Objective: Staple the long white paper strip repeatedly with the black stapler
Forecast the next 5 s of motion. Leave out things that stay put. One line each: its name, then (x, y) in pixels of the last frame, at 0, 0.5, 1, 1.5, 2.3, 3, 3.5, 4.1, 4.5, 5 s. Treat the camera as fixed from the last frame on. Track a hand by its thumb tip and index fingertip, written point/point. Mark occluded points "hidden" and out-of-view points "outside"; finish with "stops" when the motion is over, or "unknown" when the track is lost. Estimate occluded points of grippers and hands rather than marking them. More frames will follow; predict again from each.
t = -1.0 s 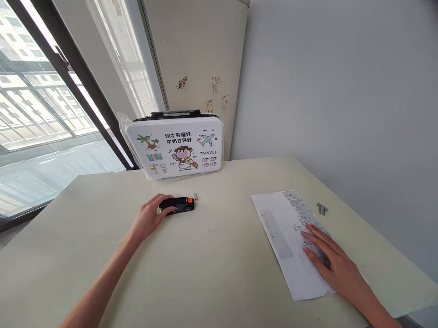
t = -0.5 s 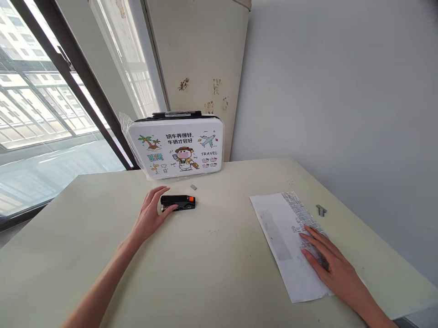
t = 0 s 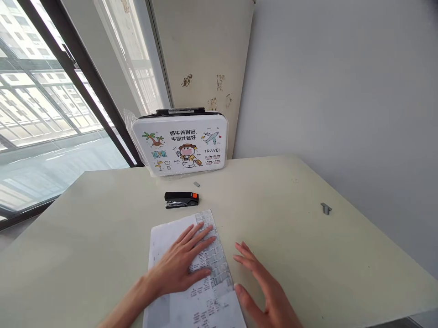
black stapler with orange button: (182, 200) (182, 200) (182, 200) (182, 200) (182, 200) (200, 195) (261, 237) stops
long white printed paper strip: (190, 272) (174, 273) (176, 260) stops
small silver staple strip: (197, 184) (197, 184) (197, 184) (197, 184) (197, 184) (197, 184) (197, 184) (202, 186) (206, 187) hidden
left hand: (210, 272)/(219, 237) (187, 255)/(190, 220) (147, 217)/(144, 224) (150, 219)/(147, 225) (147, 215)/(145, 219) (197, 197)/(195, 192) (259, 242)/(254, 234) (195, 184)/(200, 181) (203, 187)/(202, 189) (240, 235)/(236, 229)
right hand: (236, 287)/(231, 259) (261, 219)/(256, 218) (261, 211)/(257, 215) (261, 211)/(257, 215) (261, 211)/(257, 215) (261, 211)/(257, 214) (269, 205)/(263, 206) (267, 205)/(263, 206) (263, 213)/(258, 216) (267, 210)/(257, 213)

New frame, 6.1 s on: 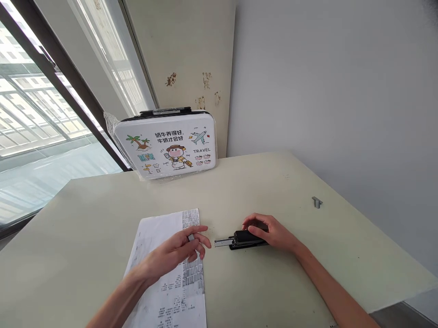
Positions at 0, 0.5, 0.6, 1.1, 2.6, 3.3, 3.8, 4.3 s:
black stapler with orange button: (249, 239) (247, 240) (247, 240) (247, 240) (250, 239) (246, 246) (245, 251) (249, 249)
long white printed paper strip: (164, 266) (164, 266) (164, 266) (164, 266) (164, 266) (163, 274) (187, 275) (204, 256)
small silver staple strip: (191, 238) (217, 236) (221, 236) (225, 242) hidden hidden hidden hidden
left hand: (201, 240)/(210, 230) (212, 224)/(224, 217) (217, 223)/(228, 215) (198, 229)/(206, 233) (239, 246)/(234, 246) outside/(183, 305) outside/(218, 311) outside/(240, 288)
right hand: (248, 227)/(243, 229) (238, 237)/(236, 225) (228, 243)/(226, 232) (232, 241)/(230, 241) (262, 205)/(245, 219) (247, 225)/(251, 242) (249, 227)/(250, 245) (243, 224)/(240, 227)

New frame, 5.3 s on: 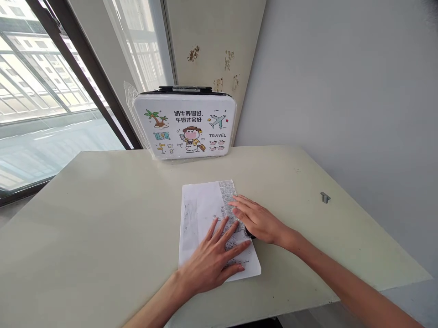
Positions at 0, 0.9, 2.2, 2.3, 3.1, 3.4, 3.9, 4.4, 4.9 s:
black stapler with orange button: hidden (260, 230) (252, 233) (252, 234) (260, 230) (281, 217) (302, 212) (291, 206) (242, 197)
long white printed paper strip: (215, 227) (215, 227) (215, 227) (215, 227) (209, 233) (208, 235) (260, 223) (306, 213) (303, 212)
left hand: (243, 268)/(251, 243) (243, 271)/(253, 244) (243, 270)/(252, 247) (243, 271)/(252, 247) (215, 267)/(226, 241) (181, 261)/(188, 230) (242, 250)/(242, 223) (291, 231)/(290, 217) (213, 210)/(215, 216)

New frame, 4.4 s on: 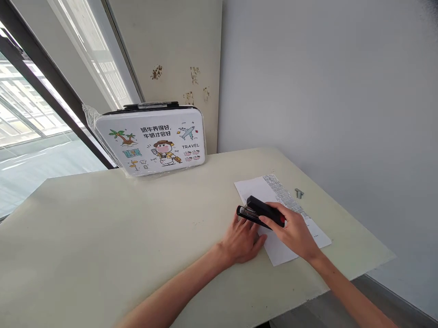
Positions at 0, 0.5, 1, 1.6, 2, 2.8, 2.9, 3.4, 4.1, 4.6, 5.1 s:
black stapler with orange button: (261, 212) (216, 210) (208, 213) (208, 213) (200, 222) (203, 220) (202, 220) (174, 193) stops
small silver staple strip: hidden hidden hidden hidden hidden hidden hidden (165, 230) (207, 217) (297, 201) (297, 202)
left hand: (267, 237)/(266, 222) (187, 227)/(190, 233) (167, 209)/(171, 220) (153, 207)/(161, 208) (166, 210)/(185, 210) (182, 230)/(187, 212) (185, 232)/(189, 212) (157, 216)/(172, 208) (167, 214)/(188, 212) (173, 214)/(184, 215) (178, 227)/(163, 241)
right hand: (262, 215)/(261, 209) (217, 213)/(216, 206) (225, 200)/(218, 201) (219, 206)/(214, 207) (213, 227)/(197, 225) (207, 226)/(202, 216) (205, 224)/(201, 215) (176, 195)/(172, 188) (210, 217)/(208, 218) (298, 198)/(301, 202) (227, 245)/(224, 250)

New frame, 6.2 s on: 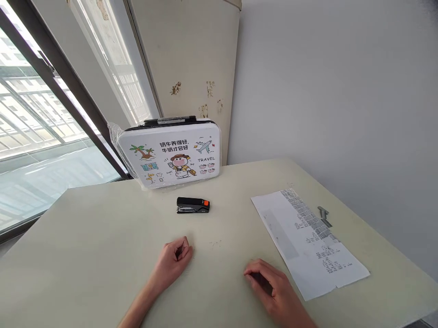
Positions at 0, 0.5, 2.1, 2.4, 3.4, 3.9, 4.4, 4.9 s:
black stapler with orange button: (193, 205) (193, 205) (193, 205) (193, 205) (193, 205) (190, 207) (203, 217) (256, 250)
long white printed paper strip: (305, 240) (305, 240) (194, 279) (194, 284) (194, 284) (194, 284) (192, 286) (186, 279)
small silver staple strip: (327, 223) (327, 223) (327, 223) (304, 222) (219, 217) stops
small silver staple strip: (324, 210) (324, 210) (324, 210) (301, 208) (211, 203) stops
small silver staple strip: (322, 215) (322, 215) (322, 215) (300, 214) (213, 210) stops
right hand: (251, 276)/(246, 283) (249, 277)/(245, 283) (312, 224)/(331, 211) (291, 204)/(298, 196) (224, 204)/(216, 197) (192, 210)/(189, 202) (204, 220)/(201, 211) (262, 254)/(251, 242)

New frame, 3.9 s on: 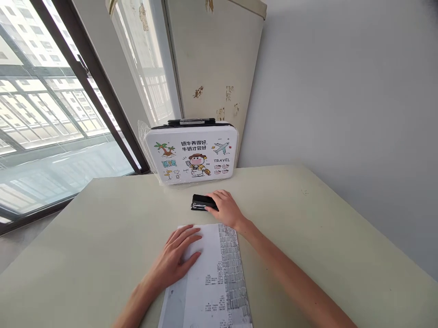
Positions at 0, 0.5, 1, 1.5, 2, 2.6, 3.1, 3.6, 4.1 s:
black stapler with orange button: (205, 203) (218, 213) (269, 249) (271, 250) stops
long white printed paper strip: (207, 277) (206, 276) (200, 269) (197, 265) (201, 262) stops
small silver staple strip: (225, 201) (224, 201) (224, 200) (224, 200) (224, 200) (224, 200) (234, 218) (249, 245) (250, 247)
left hand: (198, 253)/(204, 239) (197, 253)/(200, 233) (193, 240)/(190, 224) (192, 238)/(189, 222) (259, 262)/(256, 248) (231, 217)/(230, 215) (223, 195)/(222, 198) (252, 249)/(254, 245) (252, 249)/(253, 248)
right hand: (207, 206)/(204, 198) (219, 216)/(216, 207) (276, 254)/(265, 242) (293, 237)/(282, 237) (280, 250)/(274, 242) stops

